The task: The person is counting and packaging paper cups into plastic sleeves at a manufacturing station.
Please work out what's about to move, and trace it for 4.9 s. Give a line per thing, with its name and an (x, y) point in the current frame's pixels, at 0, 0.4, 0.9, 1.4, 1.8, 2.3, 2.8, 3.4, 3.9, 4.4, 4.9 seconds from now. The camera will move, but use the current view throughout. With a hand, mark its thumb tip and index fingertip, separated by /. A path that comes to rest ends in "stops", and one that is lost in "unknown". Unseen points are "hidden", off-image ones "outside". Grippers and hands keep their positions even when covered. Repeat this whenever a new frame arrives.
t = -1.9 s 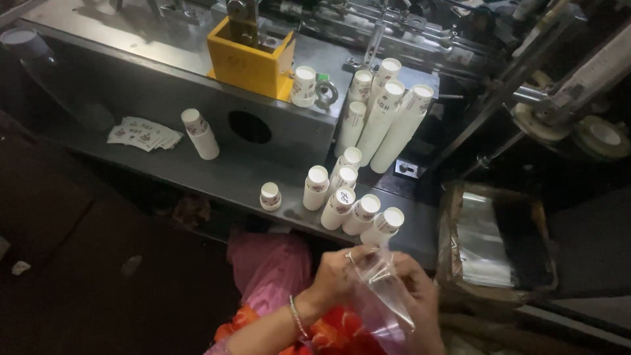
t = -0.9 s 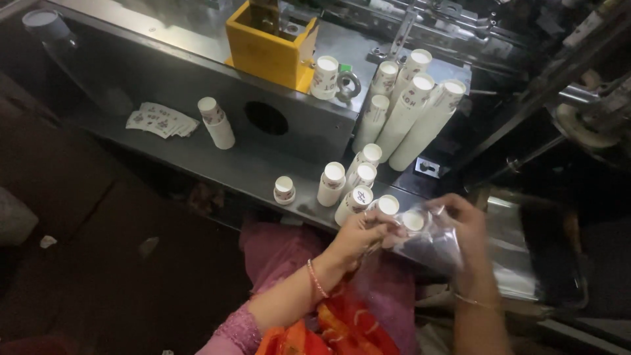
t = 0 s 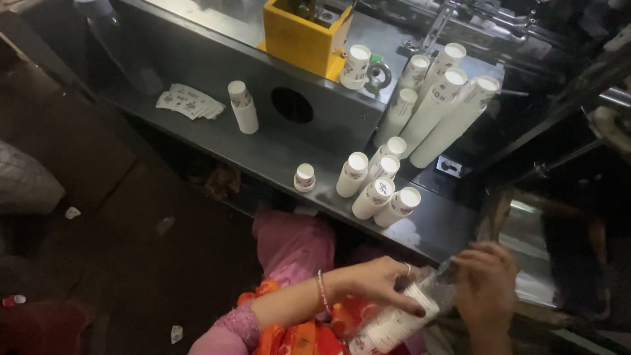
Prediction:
clear plastic sleeve: hidden hidden (398, 284) (399, 282) (415, 290) (409, 268) (420, 221) (412, 288) (454, 311) hidden hidden
short stack of paper cups: (398, 206) (398, 206) (398, 206) (398, 206) (398, 206) (398, 206) (403, 217) (412, 302) (461, 320) hidden hidden
left hand: (420, 311)/(431, 287) (418, 265)/(413, 271) (396, 235)/(390, 244) (393, 250)/(393, 251) (401, 250)/(415, 239) (408, 298)/(406, 292) (385, 222)/(387, 220) (412, 258)/(417, 252) (449, 289)/(447, 281) (431, 239)/(424, 238) (429, 239)/(423, 238)
right hand: (460, 261)/(466, 259) (463, 332)/(468, 332) (430, 278)/(421, 276) (420, 287)/(416, 293) (422, 269)/(416, 266) (405, 251)/(410, 256) (411, 206)/(413, 200) (436, 268)/(429, 257) (465, 322)/(461, 315) outside unknown

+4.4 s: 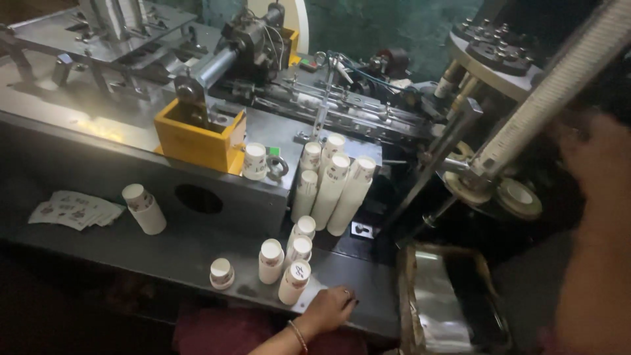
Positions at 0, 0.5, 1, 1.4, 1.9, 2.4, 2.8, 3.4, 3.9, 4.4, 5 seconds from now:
long stack of paper cups: (557, 89) (462, 184) (377, 269) (316, 330) (328, 311) (323, 296) (316, 291) (327, 291) (320, 307) (304, 298) (305, 276)
left hand: (356, 302)/(351, 302) (355, 302)/(349, 302) (351, 292)/(351, 297) (240, 283)/(280, 269) (330, 329)/(323, 307) (307, 318)/(308, 312) (319, 303)/(315, 306) (330, 298)/(332, 308) (311, 315)/(312, 316) (315, 308)/(310, 317) (328, 305)/(329, 314)

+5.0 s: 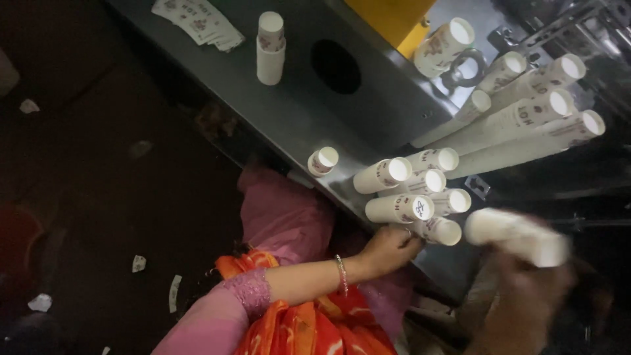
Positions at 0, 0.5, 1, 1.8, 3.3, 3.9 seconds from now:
tall stack of paper cups: (521, 147) (529, 155) (566, 147) (512, 280) (508, 300) (519, 331)
left hand: (422, 242)/(414, 248) (423, 264)/(409, 261) (416, 264)/(409, 261) (446, 287)/(447, 268) (438, 286)/(449, 255) (433, 294)/(444, 261)
right hand: (503, 231)/(520, 219) (542, 143)/(575, 126) (526, 160)/(566, 136) (479, 299)/(487, 261) (465, 304)/(483, 272) (462, 315)/(487, 289)

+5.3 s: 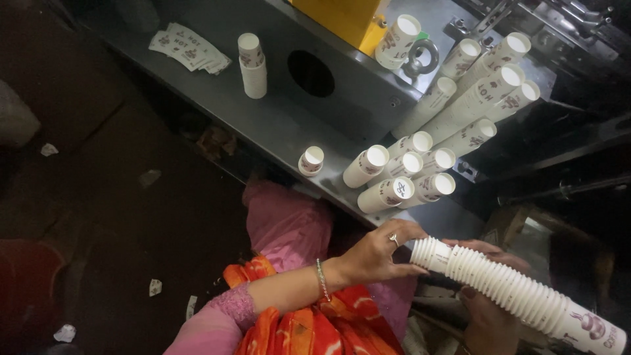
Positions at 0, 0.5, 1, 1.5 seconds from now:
tall stack of paper cups: (518, 294) (518, 290) (537, 272) (508, 254)
left hand: (423, 274)/(425, 238) (420, 269)/(423, 235) (406, 252)/(406, 230) (399, 243)/(405, 234)
right hand: (458, 283)/(484, 259) (461, 272)/(486, 254) (483, 243)/(511, 241) (458, 254)/(468, 228)

